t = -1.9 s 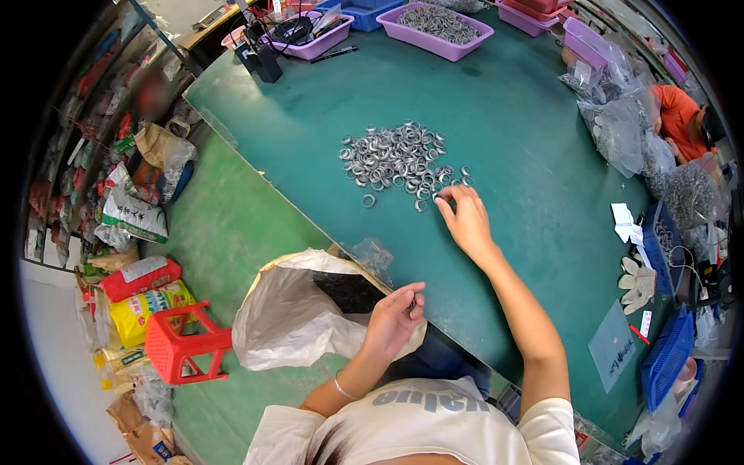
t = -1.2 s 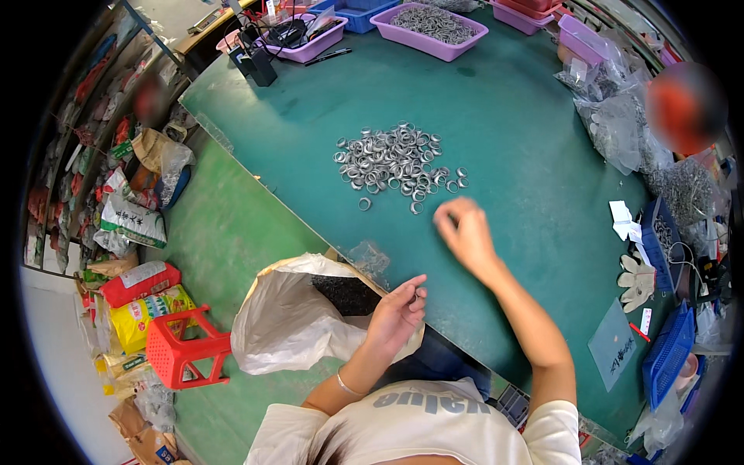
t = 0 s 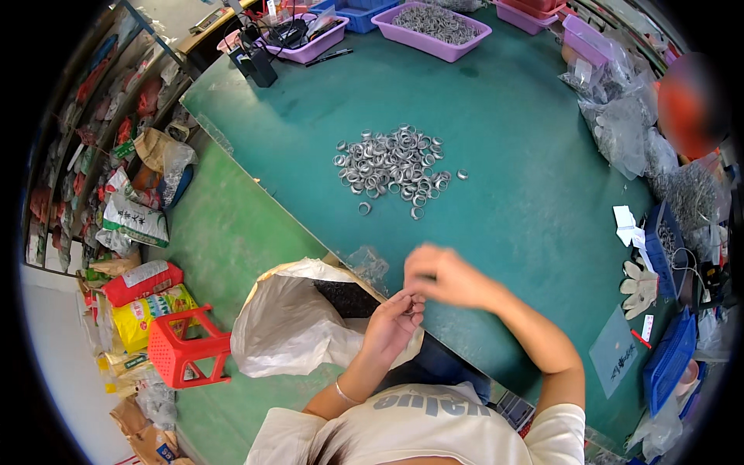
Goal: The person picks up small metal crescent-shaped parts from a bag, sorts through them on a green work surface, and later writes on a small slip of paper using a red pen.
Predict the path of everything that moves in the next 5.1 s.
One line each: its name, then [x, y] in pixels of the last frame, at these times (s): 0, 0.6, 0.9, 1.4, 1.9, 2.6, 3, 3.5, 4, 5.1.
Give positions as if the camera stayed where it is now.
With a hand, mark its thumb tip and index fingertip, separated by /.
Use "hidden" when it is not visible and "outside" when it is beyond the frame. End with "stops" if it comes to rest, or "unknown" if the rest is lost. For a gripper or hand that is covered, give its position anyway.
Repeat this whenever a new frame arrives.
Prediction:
small bunch of metal rings: [427, 184] [446, 221] [470, 255] [479, 269] stops
left hand: [401, 298]/[413, 284] [410, 312]/[418, 299] [422, 320]/[432, 307] [437, 320]/[448, 310] [357, 325]/[356, 308] [435, 340]/[449, 332] [372, 326]/[375, 314] [435, 342]/[455, 338] [415, 332]/[430, 324] [429, 330]/[442, 319]
right hand: [413, 272]/[414, 262] [446, 240]/[442, 230] [474, 258]/[473, 250] [464, 319]/[462, 314] [489, 273]/[493, 271] [466, 319]/[472, 318] [480, 278]/[487, 274] [481, 279]/[486, 272] [465, 292]/[469, 286] [443, 321]/[448, 318]

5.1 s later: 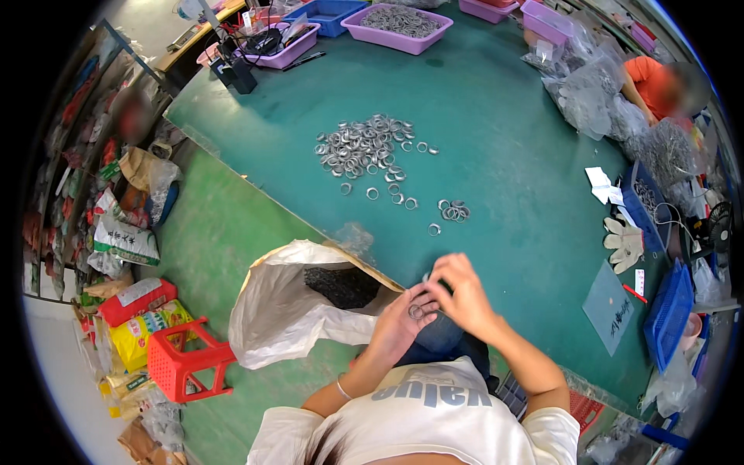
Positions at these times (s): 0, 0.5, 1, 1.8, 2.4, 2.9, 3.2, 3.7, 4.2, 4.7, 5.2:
left hand: [419, 297]/[431, 287] [350, 303]/[352, 288] [421, 299]/[433, 290] [409, 288]/[424, 280] [397, 299]/[409, 285] [417, 304]/[429, 293] [392, 300]/[404, 289] [380, 301]/[384, 283] [405, 293]/[419, 288] [350, 301]/[345, 285] [388, 283]/[405, 273]
right hand: [431, 285]/[436, 282] [472, 220]/[476, 218] [455, 230]/[453, 216] [433, 286]/[430, 282] [425, 292]/[424, 287] [452, 235]/[455, 227] [450, 238]/[452, 227] [421, 281]/[423, 273] [428, 253]/[431, 246] [446, 196]/[449, 191] [420, 201]/[422, 194]

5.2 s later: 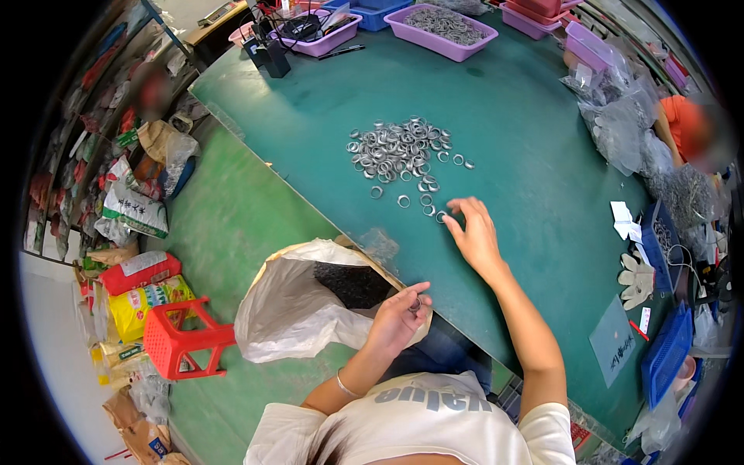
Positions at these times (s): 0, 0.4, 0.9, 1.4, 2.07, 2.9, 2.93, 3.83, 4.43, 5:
large bunch of metal rings: hidden hidden [414, 143] [414, 143] [409, 144] [481, 245] [482, 244] [491, 243] stops
left hand: [408, 295]/[426, 286] [405, 287]/[420, 279] [367, 301]/[363, 282] [415, 282]/[428, 273] [357, 301]/[360, 290] [408, 328]/[412, 311] [414, 331]/[420, 315] [441, 316]/[456, 309] [394, 312]/[402, 296] [438, 323]/[452, 312]
right hand: [450, 215]/[453, 209] [416, 288]/[416, 282] [427, 238]/[434, 234] [428, 206]/[436, 206] [386, 162]/[388, 141] [493, 247]/[487, 239] [497, 249]/[491, 242] [461, 307]/[467, 303] [473, 284]/[478, 280] [473, 275]/[479, 269]

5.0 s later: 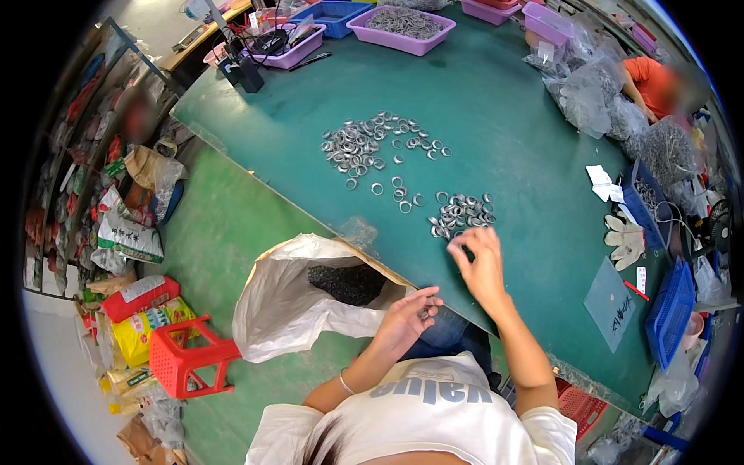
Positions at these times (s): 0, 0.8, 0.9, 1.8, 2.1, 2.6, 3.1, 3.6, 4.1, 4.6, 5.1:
left hand: [424, 300]/[437, 289] [407, 301]/[418, 291] [409, 306]/[419, 297] [356, 298]/[356, 282] [416, 300]/[428, 289] [424, 292]/[437, 285] [358, 298]/[362, 285] [438, 307]/[452, 303] [407, 297]/[417, 289] [409, 297]/[422, 290] [436, 293]/[447, 285]
right hand: [452, 250]/[457, 244] [431, 302]/[434, 293] [447, 279]/[451, 273] [461, 256]/[466, 252] [435, 296]/[437, 287] [438, 299]/[441, 293] [463, 258]/[469, 256] [481, 227]/[484, 224] [484, 237]/[491, 237] [437, 293]/[443, 289] [466, 256]/[471, 253]

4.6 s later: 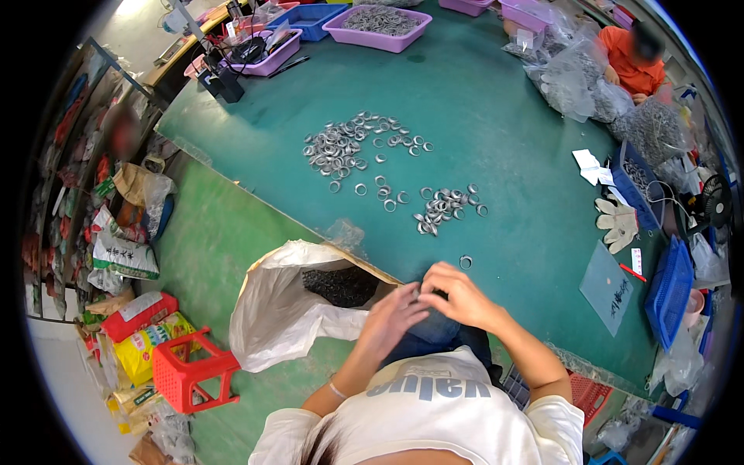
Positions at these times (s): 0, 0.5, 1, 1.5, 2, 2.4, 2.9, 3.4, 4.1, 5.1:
left hand: [401, 296]/[414, 287] [427, 290]/[439, 280] [357, 297]/[357, 282] [420, 288]/[434, 282] [423, 292]/[435, 286] [419, 290]/[432, 282] [377, 295]/[385, 285] [414, 301]/[429, 293] [408, 295]/[420, 283] [356, 302]/[342, 281]
right hand: [429, 290]/[434, 285] [455, 250]/[460, 247] [475, 206]/[478, 201] [449, 237]/[450, 233] [476, 203]/[479, 198] [475, 206]/[478, 203] [465, 262]/[468, 253] [439, 278]/[434, 268] [442, 271]/[443, 263] [612, 259]/[613, 251]

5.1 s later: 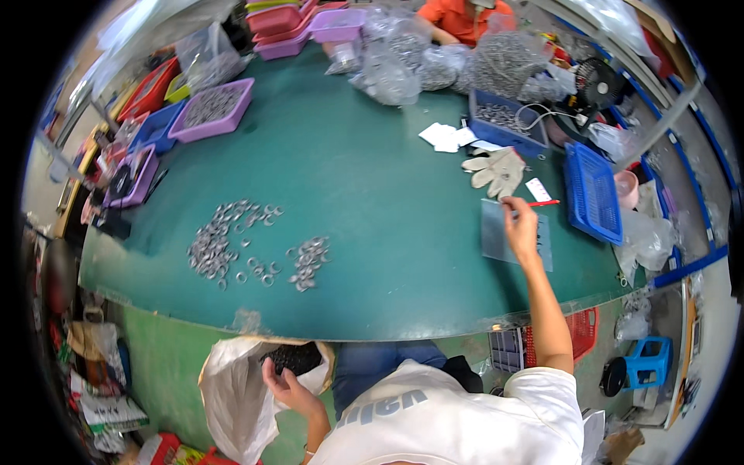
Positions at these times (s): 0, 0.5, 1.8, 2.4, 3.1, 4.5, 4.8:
red pen: [541, 203] [540, 204] [560, 216] [560, 219] [468, 279] [463, 278] [461, 280]
paper slip with red tally marks: [538, 191] [538, 191] [533, 192] [432, 261] [414, 275] stops
left hand: [289, 371]/[269, 359] [365, 307]/[357, 284] [522, 195]/[516, 187] [419, 263]/[415, 250] [418, 318]/[418, 301] stops
right hand: [504, 210]/[502, 202] [544, 210]/[544, 203] [554, 216]/[558, 210] [558, 215]/[556, 208] [442, 263]/[437, 263] [423, 276]/[432, 283] [424, 276]/[432, 285]

